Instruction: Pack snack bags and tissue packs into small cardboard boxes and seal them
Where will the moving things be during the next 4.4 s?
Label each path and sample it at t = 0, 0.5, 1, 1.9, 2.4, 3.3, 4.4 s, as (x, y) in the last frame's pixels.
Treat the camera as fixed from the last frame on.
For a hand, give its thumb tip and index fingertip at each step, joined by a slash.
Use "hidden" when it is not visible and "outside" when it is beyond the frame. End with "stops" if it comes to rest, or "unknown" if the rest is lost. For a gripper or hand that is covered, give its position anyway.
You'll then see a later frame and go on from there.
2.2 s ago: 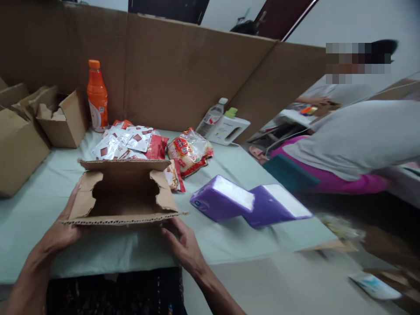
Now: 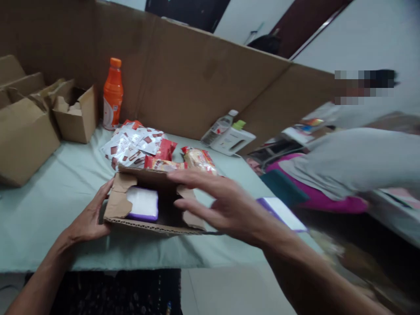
small cardboard box with clear tape: (156, 206) (149, 201) (152, 203) (156, 205) (150, 202) (161, 206) (165, 203)
purple tissue pack: (283, 214) (263, 213) (290, 191) (199, 197) (176, 197) (177, 207) hidden
left hand: (118, 222)/(114, 178) (115, 210)/(113, 175) (116, 216)/(117, 176) (119, 220)/(118, 178) (119, 219)/(116, 177) (117, 225)/(112, 179) (123, 203)/(139, 189)
right hand: (177, 201)/(165, 181) (258, 200)/(271, 197) (297, 204)/(265, 160) (191, 208)/(178, 175) (175, 211)/(163, 174) (231, 217)/(213, 207) (193, 243)/(182, 194)

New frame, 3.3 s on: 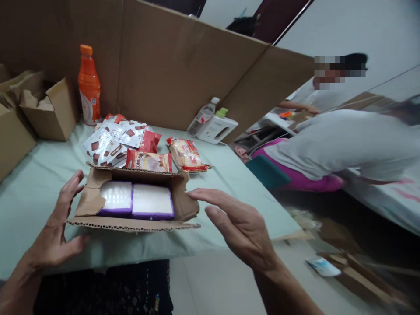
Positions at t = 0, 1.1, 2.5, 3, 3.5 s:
small cardboard box with clear tape: (136, 201) (138, 196) (252, 146) (243, 154) (243, 154)
left hand: (92, 225)/(81, 179) (97, 202)/(113, 186) (127, 215)/(133, 202) (129, 224)/(132, 209) (34, 182)/(29, 164)
right hand: (202, 207)/(187, 198) (168, 237)/(157, 188) (251, 150)/(259, 148) (219, 174)/(219, 168) (142, 218)/(137, 205)

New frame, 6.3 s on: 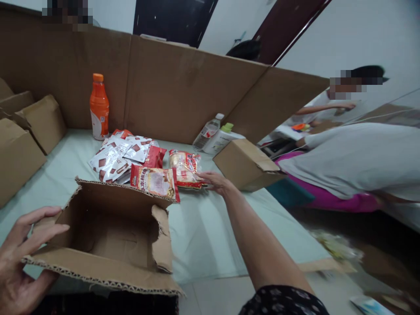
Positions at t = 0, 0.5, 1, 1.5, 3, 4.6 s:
cardboard box with torn flaps: hidden (118, 238) (90, 255) (117, 277) (138, 234) (297, 235)
clear and red snack bag: (186, 170) (182, 166) (161, 148) (130, 252) (134, 233) hidden

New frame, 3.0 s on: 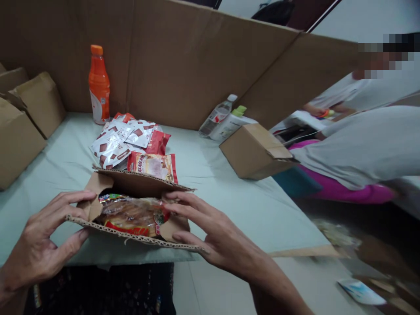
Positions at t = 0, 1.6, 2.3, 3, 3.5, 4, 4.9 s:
cardboard box with torn flaps: (135, 214) (303, 218) (309, 190) (303, 200) (293, 215) stops
plain brown cardboard box: (18, 142) (18, 142) (18, 142) (18, 142) (21, 164) (113, 212) (125, 207)
red and cream snack bag: (153, 167) (153, 167) (153, 167) (153, 167) (147, 172) (176, 180) (233, 102)
left hand: (84, 223)/(90, 221) (131, 216)/(138, 203) (128, 212)/(133, 206) outside outside (38, 245)/(63, 266) (46, 241)/(65, 247)
right hand: (176, 227)/(160, 208) (312, 246)/(322, 221) (329, 199)/(344, 197) (154, 194)/(156, 181) (162, 170)/(165, 169) (195, 176)/(201, 164) (194, 160)/(214, 165)

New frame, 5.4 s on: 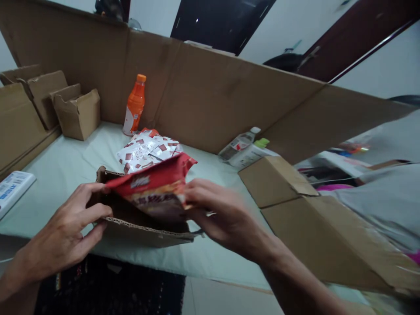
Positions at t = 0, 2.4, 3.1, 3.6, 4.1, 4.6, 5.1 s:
plain brown cardboard box: (144, 219) (152, 220) (152, 221) (153, 216) (151, 221) (152, 224) (150, 203)
red and cream snack bag: (152, 191) (151, 221) stops
white chocolate-print pouch: (138, 154) (165, 192) (140, 208) stops
white chocolate-print pouch: hidden (139, 146) (139, 146) (135, 144) (215, 205) (130, 200) (146, 198)
left hand: (100, 218)/(112, 219) (123, 229)/(130, 240) (120, 245)/(133, 233) (123, 242)/(136, 226) (121, 239)/(134, 232) (116, 242)/(130, 237) (109, 214)/(120, 193)
right hand: (185, 202)/(183, 213) (199, 208)/(181, 199) (176, 155)/(164, 152) (143, 143)/(138, 142) (195, 210)/(172, 196) (144, 215)/(136, 210) (163, 174)/(166, 182)

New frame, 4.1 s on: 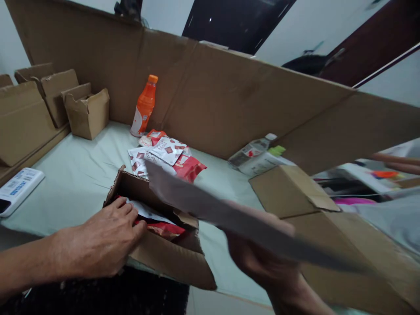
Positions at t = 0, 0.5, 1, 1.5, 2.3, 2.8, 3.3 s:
plain brown cardboard box: (161, 227) (162, 231) (160, 209) (156, 211) (252, 255) (269, 180) (275, 180)
white chocolate-print pouch: (236, 219) (138, 203) (157, 204) hidden hidden hidden hidden
left hand: (129, 244)/(142, 237) (125, 247)/(138, 243) (119, 218)/(131, 197) (124, 201)/(138, 194) (197, 224)/(224, 217) (268, 200)/(265, 190) (258, 218)/(267, 208)
right hand: (211, 221)/(186, 204) (152, 220)/(144, 213) (174, 178)/(176, 187) (171, 263)/(163, 206) (268, 286)/(260, 252) (278, 187)/(279, 182) (288, 184)/(295, 178)

